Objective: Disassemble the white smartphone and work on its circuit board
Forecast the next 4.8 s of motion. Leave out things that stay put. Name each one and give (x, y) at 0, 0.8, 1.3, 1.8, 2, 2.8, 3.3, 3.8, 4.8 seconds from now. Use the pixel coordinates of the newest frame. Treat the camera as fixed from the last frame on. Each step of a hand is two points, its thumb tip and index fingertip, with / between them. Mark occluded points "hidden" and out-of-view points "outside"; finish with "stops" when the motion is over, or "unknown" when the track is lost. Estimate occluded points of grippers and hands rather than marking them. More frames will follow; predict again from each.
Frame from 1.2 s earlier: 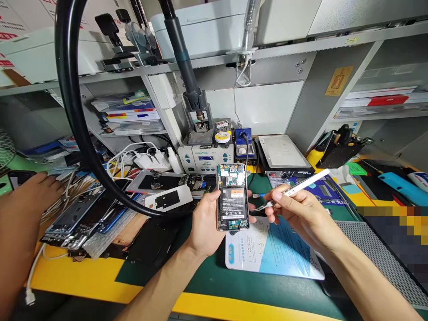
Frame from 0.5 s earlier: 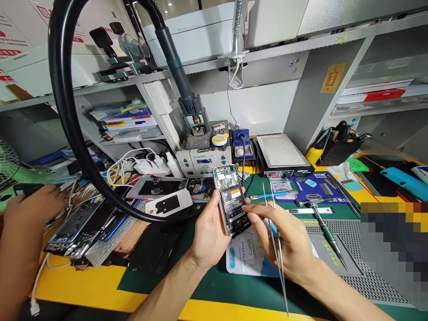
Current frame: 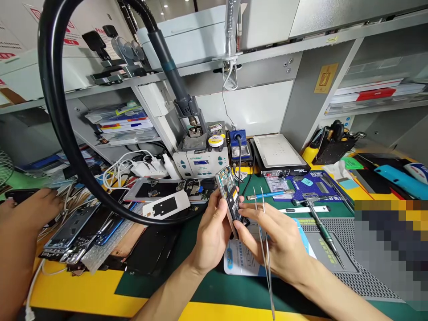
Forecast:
opened smartphone with exposed battery and circuit board: (229, 200) (234, 199) (232, 201) (231, 203) (232, 203) (233, 203) (241, 208) (244, 211) (236, 203)
metal tweezers: (265, 250) (272, 248) (278, 243) (274, 241) (273, 239) (274, 233) (289, 234) (291, 221) (272, 228)
left hand: (223, 199)/(233, 191) (231, 205)/(234, 191) (222, 197)/(235, 185) (219, 195)/(235, 184) (218, 195)/(235, 185) (241, 213)/(242, 190) (237, 205)/(246, 194) (247, 222)/(254, 205) (229, 237)/(247, 191)
right hand: (241, 227)/(240, 218) (250, 219)/(245, 218) (253, 213)/(249, 215) (248, 217)/(247, 210) (246, 218)/(248, 210) (249, 215)/(253, 205) (252, 203)/(253, 207) (254, 197)/(253, 205) (241, 218)/(243, 187)

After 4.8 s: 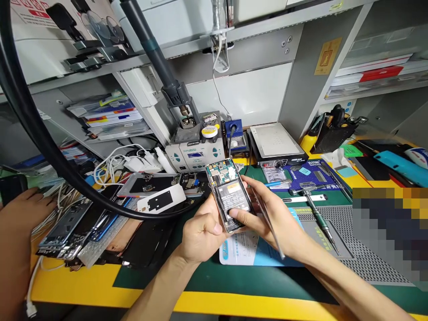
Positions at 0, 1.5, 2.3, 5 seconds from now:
opened smartphone with exposed battery and circuit board: (229, 195) (239, 200) (239, 202) hidden
metal tweezers: (267, 218) (278, 230) (294, 239) (321, 204)
left hand: (221, 230)/(241, 182) (248, 218)/(247, 188) (244, 217)/(245, 189) unknown
right hand: (235, 210)/(238, 178) (241, 197)/(252, 200) (252, 194)/(251, 201) (275, 185)/(272, 199)

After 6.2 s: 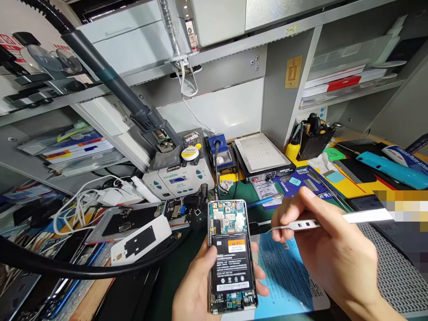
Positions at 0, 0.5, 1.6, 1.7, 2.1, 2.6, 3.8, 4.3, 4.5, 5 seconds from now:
opened smartphone with exposed battery and circuit board: (231, 256) (224, 245) (204, 251) (206, 252) (213, 252) (215, 243) (186, 231) (189, 235) (121, 235) (101, 239)
metal tweezers: (324, 222) (340, 206) (287, 224) (285, 257) (268, 304) (278, 293) hidden (242, 313) outside (238, 222)
left hand: (216, 243)/(252, 247) (204, 231)/(245, 234) (184, 231)/(221, 219) (187, 232)/(223, 225) (195, 234)/(226, 230) (196, 228)/(222, 222) (168, 220)/(196, 213) (166, 220)/(191, 214) (94, 236)/(129, 211) (60, 246)/(107, 218)
right hand: (304, 191)/(289, 226) (291, 190)/(291, 233) (246, 223)/(253, 253) (240, 242)/(245, 260) (236, 270)/(214, 250) (243, 248)/(225, 240) unknown

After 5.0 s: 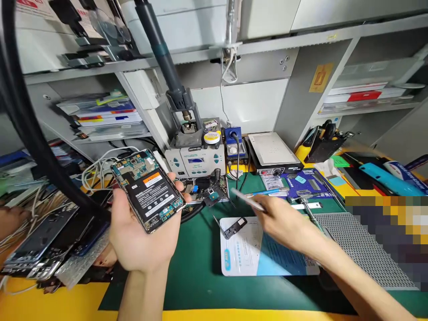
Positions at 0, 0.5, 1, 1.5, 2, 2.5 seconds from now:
opened smartphone with exposed battery and circuit board: (148, 189) (157, 184) (205, 205) (206, 202) (208, 205) (207, 200)
metal tweezers: (250, 202) (246, 191) (341, 200) (320, 196) (295, 182) (294, 179)
black phone midframe with teal patch: (222, 210) (220, 207) (287, 187) (270, 185) (254, 176) (254, 170)
left hand: (118, 188)/(154, 174) (125, 185)/(156, 173) (211, 199)/(216, 195) (215, 198)/(208, 194) (218, 201)/(208, 200) (223, 201)/(215, 193)
right hand: (254, 207)/(250, 213) (238, 210)/(243, 219) (307, 211)/(327, 231) (293, 212)/(300, 228) (275, 198)/(268, 209) (271, 192)/(268, 203)

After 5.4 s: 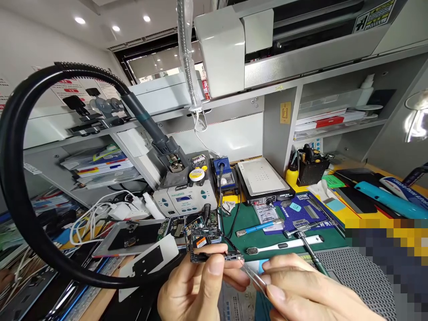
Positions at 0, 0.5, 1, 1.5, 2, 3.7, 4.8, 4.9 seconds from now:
metal tweezers: hidden hidden outside (337, 230) (328, 221) hidden (311, 224) (311, 224)
black phone midframe with teal patch: hidden hidden (203, 229) (196, 227) (201, 231) (170, 225) (185, 234) (185, 233)
small blue-handled brush: (258, 227) (258, 227) (258, 227) (258, 227) (258, 227) (271, 209) (275, 300) (274, 300)

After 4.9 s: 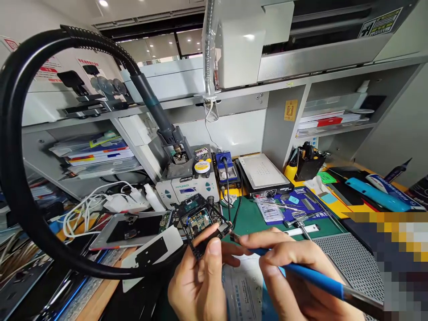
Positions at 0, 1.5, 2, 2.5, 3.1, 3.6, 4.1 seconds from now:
black phone midframe with teal patch: (201, 221) (203, 209) (206, 212) (204, 211) (202, 209) (202, 208) (204, 211)
small blue-handled brush: (306, 272) hidden (317, 280) (320, 270) (279, 279) (297, 283) (307, 250)
left hand: (214, 241)/(213, 229) (227, 241)/(223, 232) (227, 243)/(225, 233) (227, 243)/(225, 234) (226, 245)/(220, 236) (227, 242)/(222, 227) (231, 245)/(224, 221)

